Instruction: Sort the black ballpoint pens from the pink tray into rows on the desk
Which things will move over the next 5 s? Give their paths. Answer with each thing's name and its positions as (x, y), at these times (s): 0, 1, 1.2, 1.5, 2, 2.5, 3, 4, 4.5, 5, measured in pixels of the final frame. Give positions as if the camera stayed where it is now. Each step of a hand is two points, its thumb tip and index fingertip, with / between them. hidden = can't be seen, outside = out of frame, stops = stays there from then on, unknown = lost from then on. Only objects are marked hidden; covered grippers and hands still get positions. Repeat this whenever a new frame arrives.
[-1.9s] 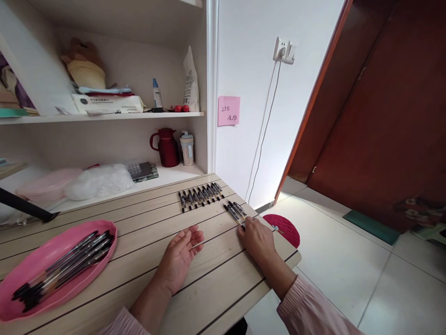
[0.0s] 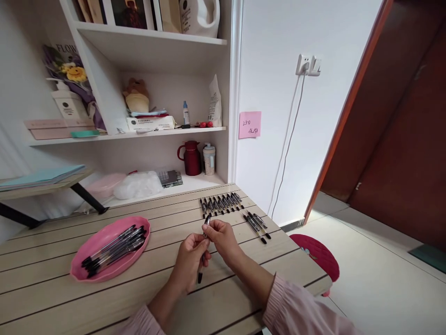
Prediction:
black ballpoint pen: (203, 253) (203, 258) (206, 261) stops
clear and black pen cap: (208, 221) (226, 223) (246, 219) (244, 221) (245, 222) (247, 223) stops
left hand: (212, 240)/(208, 244) (210, 246)/(211, 244) (212, 248)/(213, 247) (211, 248)/(215, 249) (212, 248)/(215, 250) (212, 248)/(215, 249) (214, 251)/(214, 250) (212, 242)/(215, 250) stops
right hand: (202, 227)/(211, 236) (232, 227)/(231, 226) (250, 225)/(250, 225) (248, 227)/(249, 227) (248, 228)/(252, 229) (251, 228)/(255, 229) (214, 230)/(217, 238) (212, 228)/(214, 236) (213, 228)/(210, 232) (214, 227)/(210, 230)

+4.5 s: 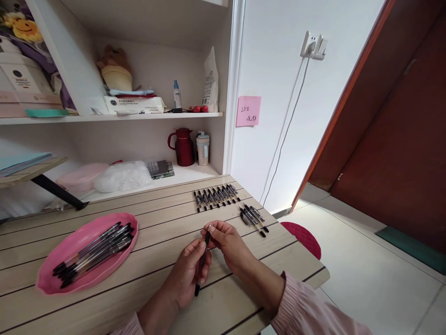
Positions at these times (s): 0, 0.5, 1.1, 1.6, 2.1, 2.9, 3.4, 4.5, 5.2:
black ballpoint pen: (202, 262) (203, 262) (204, 263) (203, 263) (203, 264) (205, 262) (205, 261) (207, 258) (243, 223)
left hand: (208, 242)/(210, 249) (209, 242)/(211, 251) (208, 244)/(213, 248) (207, 244)/(214, 248) (208, 245)/(214, 250) (210, 244)/(215, 247) (210, 244)/(215, 247) (209, 246)/(204, 241) (205, 242)/(209, 239)
right hand: (210, 227)/(207, 231) (211, 226)/(206, 228) (256, 228)/(251, 231) (256, 228)/(257, 233) (260, 226)/(262, 230) (264, 231)/(270, 237) (265, 230)/(269, 237) (221, 276)/(222, 278) (250, 234)/(251, 239)

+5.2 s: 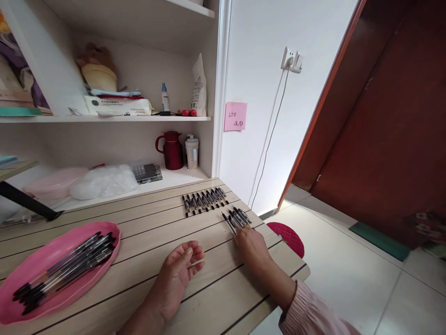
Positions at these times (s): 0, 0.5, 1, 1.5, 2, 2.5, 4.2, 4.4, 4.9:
black ballpoint pen: hidden hidden hidden hidden hidden hidden hidden (126, 234) (192, 252)
clear and black pen cap: hidden hidden hidden hidden hidden hidden hidden (142, 212) (199, 225)
left hand: (192, 248)/(197, 245) (194, 250)/(197, 247) (194, 250)/(198, 248) (195, 250)/(198, 247) (195, 250)/(199, 247) (195, 251)/(199, 247) (75, 259)/(70, 271) (116, 242)/(112, 241) (199, 246)/(194, 246)
right hand: (238, 237)/(239, 242) (239, 236)/(240, 239) (238, 235)/(239, 238) (238, 234)/(241, 239) (240, 235)/(244, 240) (240, 234)/(244, 238) (219, 269)/(222, 279) (217, 267)/(221, 282) (194, 225)/(201, 232)

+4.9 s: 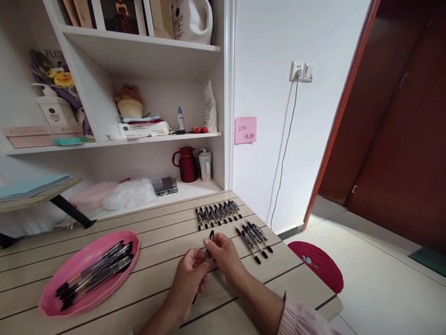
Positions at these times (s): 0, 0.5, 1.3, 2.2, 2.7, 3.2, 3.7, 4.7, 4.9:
black ballpoint pen: (203, 266) (207, 263) (207, 276) (205, 287) stops
clear and black pen cap: (210, 238) (212, 240) (216, 246) (235, 245) (234, 247) (237, 242) stops
left hand: (210, 261)/(206, 260) (212, 263)/(213, 262) (217, 271)/(222, 268) (214, 273)/(216, 265) (213, 273)/(217, 266) (213, 273)/(217, 266) (214, 273)/(218, 267) (215, 272)/(219, 272) (215, 272)/(219, 272)
right hand: (204, 238)/(212, 246) (208, 239)/(215, 251) (216, 238)/(218, 248) (239, 251)/(237, 248) (241, 250)/(244, 254) (244, 247)/(247, 250) (246, 244)/(247, 248) (216, 244)/(217, 256) (214, 248)/(215, 255)

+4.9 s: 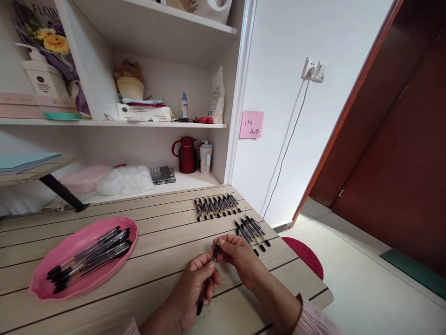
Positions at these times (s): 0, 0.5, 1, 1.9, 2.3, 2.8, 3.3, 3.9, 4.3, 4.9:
small silver pen tip cone: (219, 242) (219, 242) (219, 242) (234, 223) (237, 233) (240, 244) (243, 256) (244, 252) (245, 248) hidden
right hand: (219, 239)/(218, 246) (219, 238)/(218, 249) (219, 239)/(215, 243) (236, 230)/(234, 227) (251, 261)/(249, 267) (249, 260)/(248, 268) (250, 259)/(247, 261) (242, 253)/(235, 251) (252, 249)/(244, 247) (249, 256)/(247, 261)

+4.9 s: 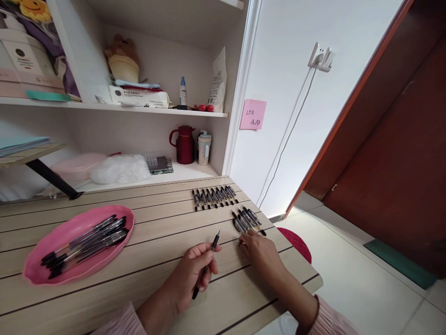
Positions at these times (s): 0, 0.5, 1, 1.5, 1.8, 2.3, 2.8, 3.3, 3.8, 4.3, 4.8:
black ballpoint pen: (206, 264) (206, 265) (205, 265) (214, 262) (227, 240) (236, 229) stops
left hand: (215, 252)/(220, 248) (215, 252)/(220, 249) (215, 252)/(220, 249) (216, 246)/(216, 246) (227, 227)/(223, 229) (235, 227)/(231, 221) unknown
right hand: (245, 245)/(243, 249) (246, 237)/(249, 243) (244, 234)/(246, 239) (242, 262)/(245, 273) (236, 265)/(235, 269) (251, 248)/(249, 251) (260, 248)/(259, 254) (267, 249)/(266, 258) stops

